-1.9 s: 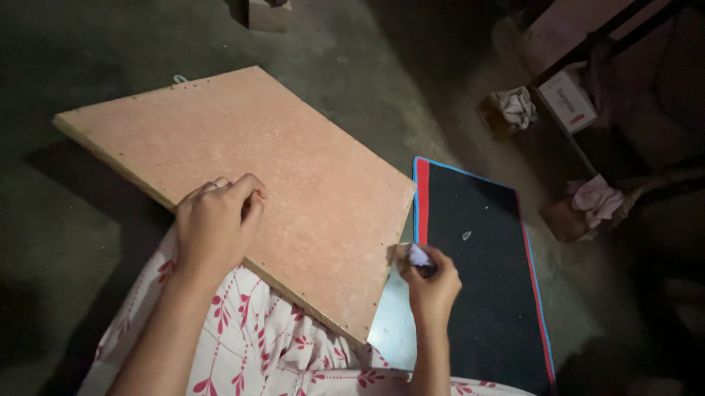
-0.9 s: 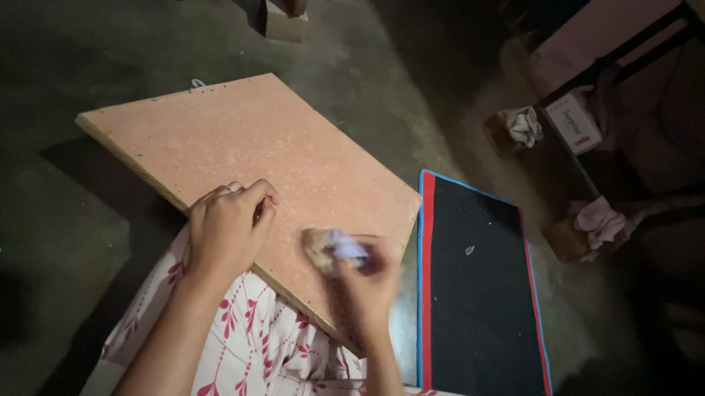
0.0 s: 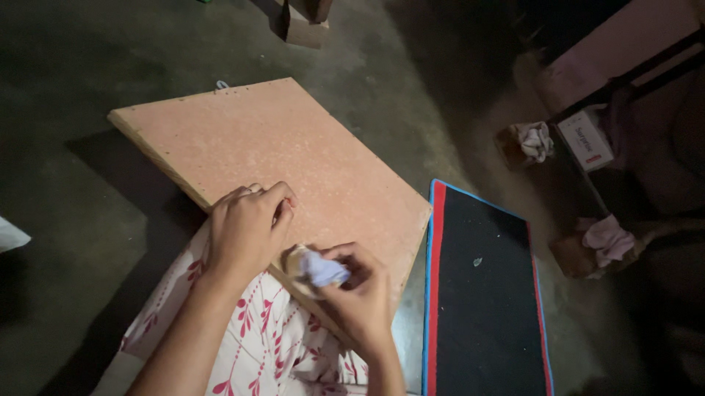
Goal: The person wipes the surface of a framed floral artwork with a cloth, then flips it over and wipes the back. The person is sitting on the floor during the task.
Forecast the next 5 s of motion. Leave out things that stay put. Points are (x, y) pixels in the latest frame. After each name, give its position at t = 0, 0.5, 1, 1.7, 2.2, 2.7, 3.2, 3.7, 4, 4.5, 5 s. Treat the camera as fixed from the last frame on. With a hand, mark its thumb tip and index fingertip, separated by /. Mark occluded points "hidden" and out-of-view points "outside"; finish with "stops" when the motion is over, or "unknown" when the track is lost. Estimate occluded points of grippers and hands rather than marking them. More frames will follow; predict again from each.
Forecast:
wooden framed artwork: (296, 186) (294, 185) (297, 187) (298, 184) (300, 189) (296, 203) (291, 195) stops
small blue and yellow cloth: (314, 267) (380, 258) (376, 230) (308, 240) (405, 238) (248, 224) (438, 260) (231, 197) (368, 213) (411, 230) (242, 175)
left hand: (289, 203)/(286, 203) (288, 204)/(285, 203) (289, 200)/(285, 202) (283, 194)/(282, 192) (273, 193)/(282, 172) (198, 181)/(129, 153) (200, 181)/(133, 154) (195, 176)/(165, 169) (197, 177)/(169, 172) (193, 176)/(165, 174) (170, 174)/(170, 164)
right hand: (325, 284)/(329, 261) (383, 257)/(392, 248) (372, 235)/(378, 223) (316, 251)/(317, 230) (408, 238)/(419, 228) (263, 240)/(254, 208) (433, 264)/(447, 256) (238, 210)/(239, 185) (363, 211)/(370, 205) (408, 236)/(418, 223) (256, 191)/(249, 163)

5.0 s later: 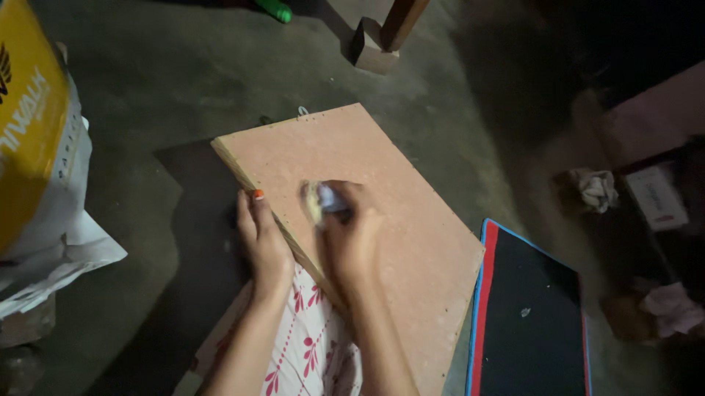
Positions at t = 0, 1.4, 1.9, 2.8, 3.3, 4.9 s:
small blue and yellow cloth: (322, 201) (307, 203) (323, 155) (259, 143) (328, 138) (435, 214)
left hand: (257, 195)/(252, 183) (259, 199)/(230, 161) (255, 192)/(224, 155) (255, 196)/(222, 157) (259, 198)/(227, 159) (278, 202)/(243, 159)
right hand: (332, 217)/(329, 190) (320, 217)/(317, 190) (328, 165)/(327, 145) (266, 157)/(260, 134) (330, 149)/(326, 130) (432, 212)/(438, 206)

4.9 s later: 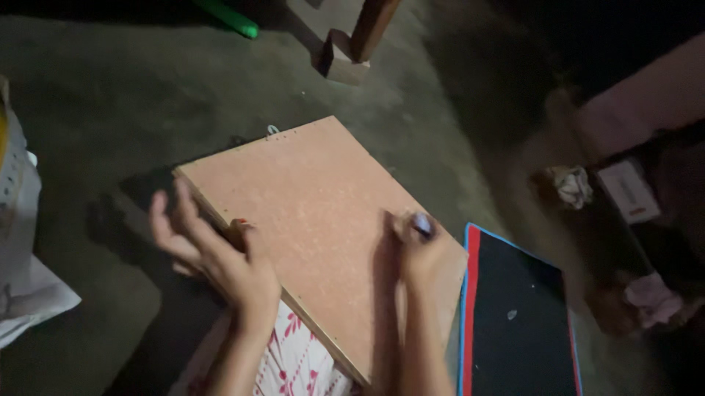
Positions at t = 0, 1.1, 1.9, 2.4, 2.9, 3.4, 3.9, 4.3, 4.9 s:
wooden framed artwork: (337, 236) (350, 257) (351, 254) (341, 248) (339, 240) stops
small blue and yellow cloth: (415, 225) (374, 241) (477, 285) (395, 224) (431, 232) (456, 245) (395, 225) (468, 254) (384, 215)
left hand: (245, 229)/(202, 186) (355, 279)/(362, 247) (356, 266)/(349, 224) (366, 261)/(359, 217) (370, 260)/(366, 230) stops
right hand: (412, 224)/(418, 217) (375, 247)/(379, 237) (474, 288)/(482, 280) (391, 231)/(398, 219) (436, 237)/(440, 225) (459, 243)/(460, 238) (395, 231)/(394, 218) (462, 248)/(466, 244) (381, 222)/(383, 213)

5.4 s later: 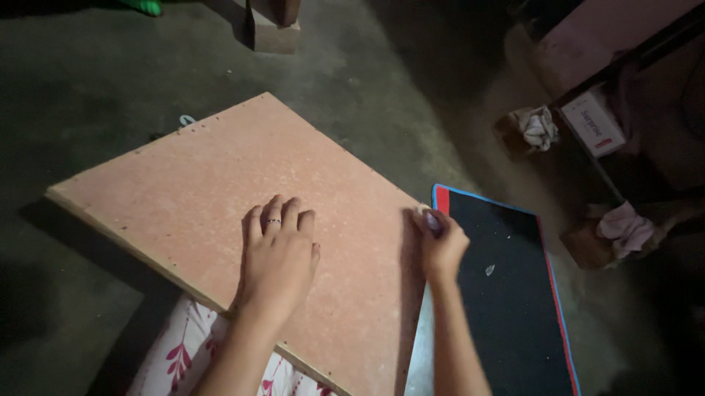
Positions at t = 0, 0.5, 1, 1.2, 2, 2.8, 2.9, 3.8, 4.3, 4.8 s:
wooden framed artwork: (272, 225) (268, 228) (258, 230) (264, 227) (272, 224) (274, 221) (274, 221) (273, 224) (262, 228) (270, 217)
small blue and yellow cloth: (428, 219) (431, 253) (391, 318) (402, 294) (420, 200) (422, 198) (417, 190) (386, 179) (350, 195) (337, 146)
left hand: (315, 247)/(306, 212) (314, 249)/(305, 214) (353, 295)/(354, 251) (356, 296)/(356, 254) (318, 241)/(314, 205) (304, 230)/(277, 185) (305, 231)/(279, 185) (294, 229)/(268, 185) (245, 200)/(236, 167) (260, 210)/(224, 160)
right hand: (422, 218)/(426, 209) (431, 256)/(432, 242) (390, 334)/(379, 310) (403, 304)/(398, 285) (415, 192)/(420, 196) (420, 195)/(422, 191) (414, 187)/(420, 187) (370, 188)/(378, 172) (357, 209)/(357, 189) (336, 147)/(344, 137)

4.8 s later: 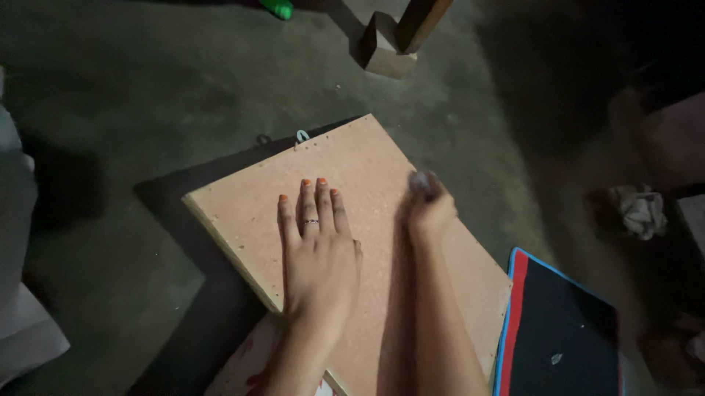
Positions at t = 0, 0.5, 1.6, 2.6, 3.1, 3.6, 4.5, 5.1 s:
small blue and yellow cloth: (421, 183) (398, 170) (400, 121) (392, 158) (416, 157) (406, 156) (288, 153) (291, 165)
left hand: (355, 243)/(332, 186) (351, 246)/(327, 188) (349, 245)/(325, 185) (350, 255)/(325, 194) (350, 251)/(326, 192) (347, 253)/(321, 192) (327, 230)/(287, 158) (344, 232)/(304, 162)
right hand: (420, 184)/(430, 175) (413, 184)/(409, 171) (401, 123)/(407, 112) (404, 152)/(395, 149) (426, 157)/(435, 149) (408, 156)/(404, 151) (314, 186)/(303, 167) (314, 195)/(305, 178)

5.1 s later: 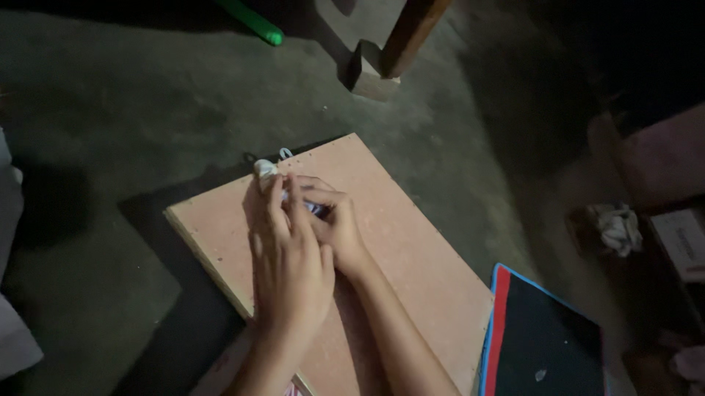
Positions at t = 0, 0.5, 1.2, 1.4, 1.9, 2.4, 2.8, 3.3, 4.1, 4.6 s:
wooden framed artwork: (344, 271) (341, 274) (335, 270) (334, 270) (323, 271) (327, 282) (329, 287) (323, 278) (320, 274) (319, 272)
small blue and yellow cloth: (275, 181) (415, 207) (376, 165) (312, 164) (476, 279) (322, 202) (468, 299) (362, 285) (360, 328) (420, 352)
left hand: (325, 243)/(285, 178) (331, 254)/(312, 200) (319, 253)/(303, 203) (319, 253)/(303, 202) (315, 255)/(296, 207) stops
right hand: (298, 209)/(289, 193) (412, 203)/(416, 205) (370, 170)/(373, 169) (328, 191)/(318, 179) (471, 279)/(476, 278) (330, 236)/(323, 212) (468, 311)/(468, 303) (357, 321)/(353, 298) (359, 364)/(355, 343) (428, 377)/(432, 353)

